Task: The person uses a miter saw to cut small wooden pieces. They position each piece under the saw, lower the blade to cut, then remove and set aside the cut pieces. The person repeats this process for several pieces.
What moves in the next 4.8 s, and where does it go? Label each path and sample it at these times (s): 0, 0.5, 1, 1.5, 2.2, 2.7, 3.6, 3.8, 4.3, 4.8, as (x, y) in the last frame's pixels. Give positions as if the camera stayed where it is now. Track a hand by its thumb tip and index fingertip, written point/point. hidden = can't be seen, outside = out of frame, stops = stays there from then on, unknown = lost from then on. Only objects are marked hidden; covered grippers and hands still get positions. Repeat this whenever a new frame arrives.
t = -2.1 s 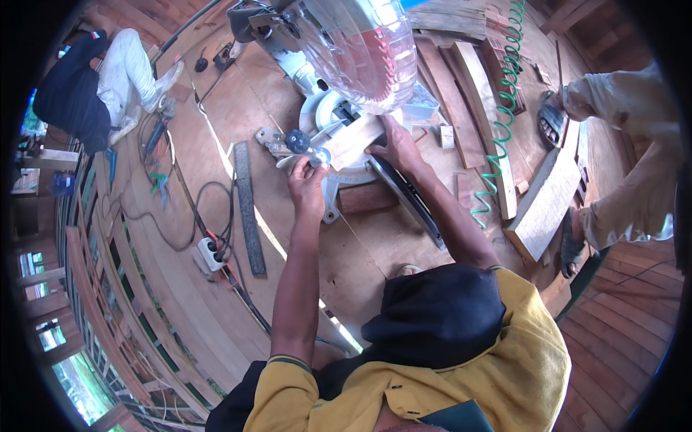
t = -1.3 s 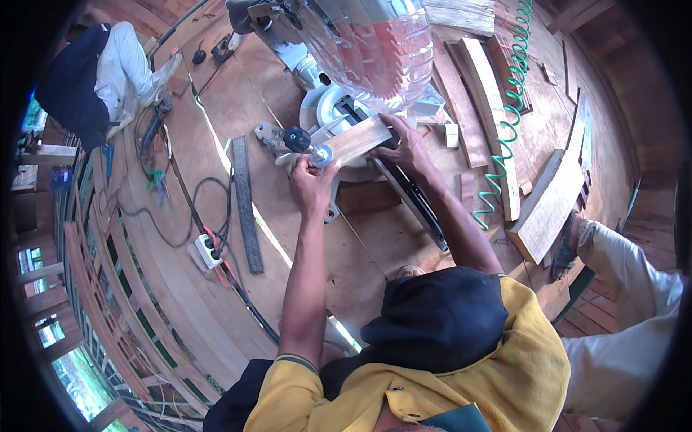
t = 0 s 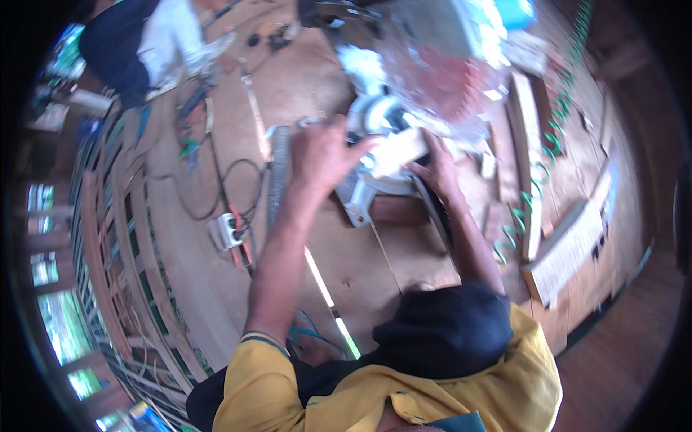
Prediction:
pale wooden block: (396, 151) (427, 142) (417, 143) (419, 140) (404, 151) (389, 145) (385, 143) (387, 144) stops
saw clamp with black knob: (353, 138) (382, 125) (368, 124) stops
left hand: (374, 142)/(339, 134) (402, 146)/(380, 125) (359, 169)/(350, 170) (395, 153)/(375, 143) (374, 174)/(357, 159) (374, 169)/(355, 152) (370, 168)/(353, 151) (369, 169)/(353, 152) (376, 175)/(348, 158) (381, 165)/(362, 142)
right hand: (405, 168)/(423, 129) (425, 155)/(439, 119) (421, 153)/(431, 121) (422, 150)/(441, 115) (416, 160)/(428, 133) (417, 151)/(422, 132) (413, 151)/(417, 131) (413, 152)/(418, 133) (542, 143)/(556, 131) (544, 59)/(535, 7)

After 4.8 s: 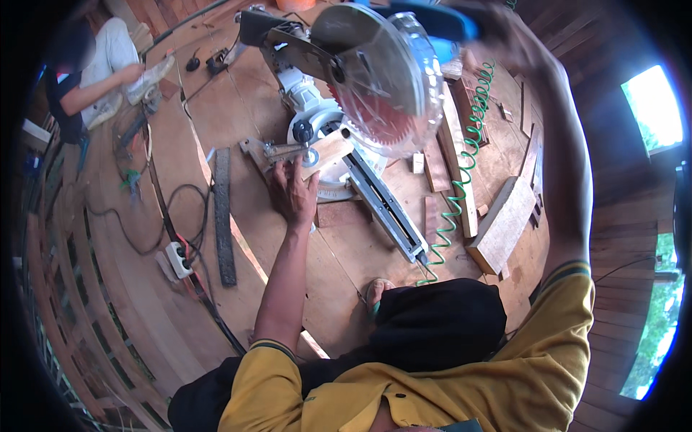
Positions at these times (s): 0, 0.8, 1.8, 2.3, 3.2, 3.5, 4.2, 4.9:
miter saw head with blue handle: (373, 78) (421, 191) (403, 171) (403, 166) (403, 169) (404, 167) (403, 165) (423, 120)
right hand: (454, 52)/(446, 12) (481, 216)/(481, 182) (470, 197)/(464, 161) (467, 194)/(461, 157) (466, 191)/(461, 157) (465, 193)/(461, 158) (464, 197)/(460, 159) (518, 92)/(522, 38)

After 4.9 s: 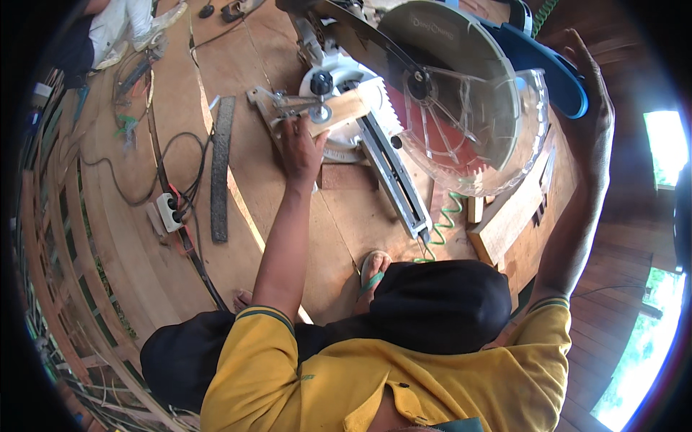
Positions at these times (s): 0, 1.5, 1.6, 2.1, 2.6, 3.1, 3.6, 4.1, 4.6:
pale wooden block: (336, 112) (337, 116) (334, 116) (337, 118) (338, 114) (339, 114) (338, 115) (334, 115) (359, 106)
miter saw head with blue handle: (449, 92) (457, 36) stops
left hand: (327, 133)/(308, 115) (336, 129)/(318, 113) (334, 132)/(317, 115) (336, 133)/(317, 113) (337, 130)/(319, 111) (336, 130)/(321, 113) (337, 131)/(320, 112) (334, 131)/(318, 116) (341, 131)/(326, 111)
right hand: (554, 86)/(570, 37) (316, 95)/(342, 91) (320, 98)/(342, 91) (315, 87)/(318, 79) (325, 94)/(329, 77) (320, 98)/(328, 81) (330, 94)/(332, 82) (313, 93)/(337, 85) unknown

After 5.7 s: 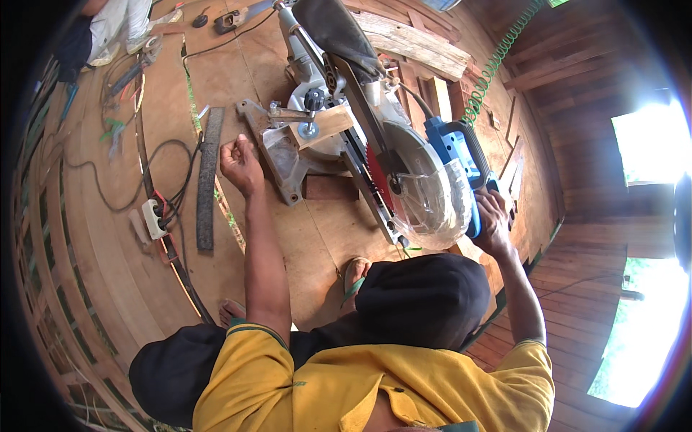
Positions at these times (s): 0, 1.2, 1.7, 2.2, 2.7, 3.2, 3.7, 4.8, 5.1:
miter saw head with blue handle: (416, 178) (399, 149) (393, 131) (380, 116) (375, 100) (396, 39) (407, 44) stops
small pale wood offcut: hidden hidden hidden hidden hidden (355, 111) (355, 111) (360, 129) (358, 127)
left hand: (239, 136)/(242, 142) (200, 168)/(199, 170) (195, 166)/(196, 170) (197, 169)/(197, 172) (195, 182)/(196, 185) (183, 173)/(186, 177) (149, 164)/(153, 168) (304, 110)/(306, 89) (303, 113)/(309, 90)
right hand: (467, 218)/(470, 199) (455, 192)/(455, 174) (446, 170)/(450, 159) (439, 152)/(442, 142) (433, 133)/(432, 115) (490, 25)/outside (496, 142)/(502, 120) (349, 138)/(350, 131) (344, 125)/(344, 125)

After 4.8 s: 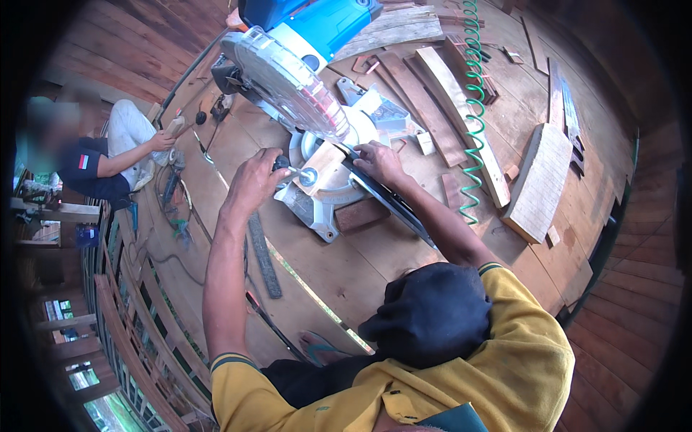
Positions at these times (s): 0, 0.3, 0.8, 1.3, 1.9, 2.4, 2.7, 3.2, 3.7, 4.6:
small pale wood offcut: (353, 152) (350, 151) (449, 138) stops
left hand: (284, 170)/(277, 151) (284, 174)/(278, 153) (288, 179)/(280, 157) (302, 153)/(276, 171) (294, 158)/(269, 154) (290, 161)/(268, 165) (290, 180)/(270, 157) (289, 180)/(265, 160) (299, 220)/(284, 214) (371, 236)/(358, 210)
right hand: (356, 161)/(357, 152) (346, 151)/(350, 149) (418, 200)/(415, 203) (389, 234)/(389, 228) (399, 228)/(401, 221) stops

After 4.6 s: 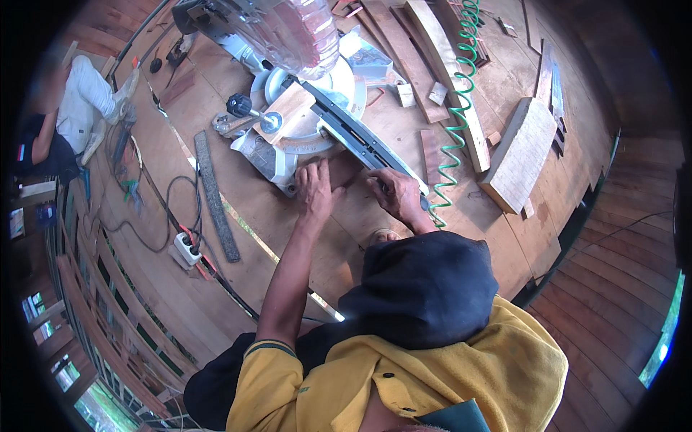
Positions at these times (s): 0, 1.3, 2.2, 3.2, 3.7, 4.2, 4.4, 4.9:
reddish-brown wooden block: (338, 173) (337, 208) (305, 131) stops
left hand: (339, 190)/(325, 162) (340, 218)/(338, 220) (283, 155)/(274, 150) (286, 155)/(274, 148) (286, 155)/(275, 147) (289, 154)/(272, 151) (269, 153)/(247, 144) (254, 99)/(236, 106)
right hand: (371, 182)/(371, 175) (345, 204)/(340, 197) (316, 132)/(311, 140) (316, 129)/(309, 143) (322, 151)/(319, 159) (339, 156)/(338, 153) (340, 152)/(339, 147) (354, 154)/(354, 145)

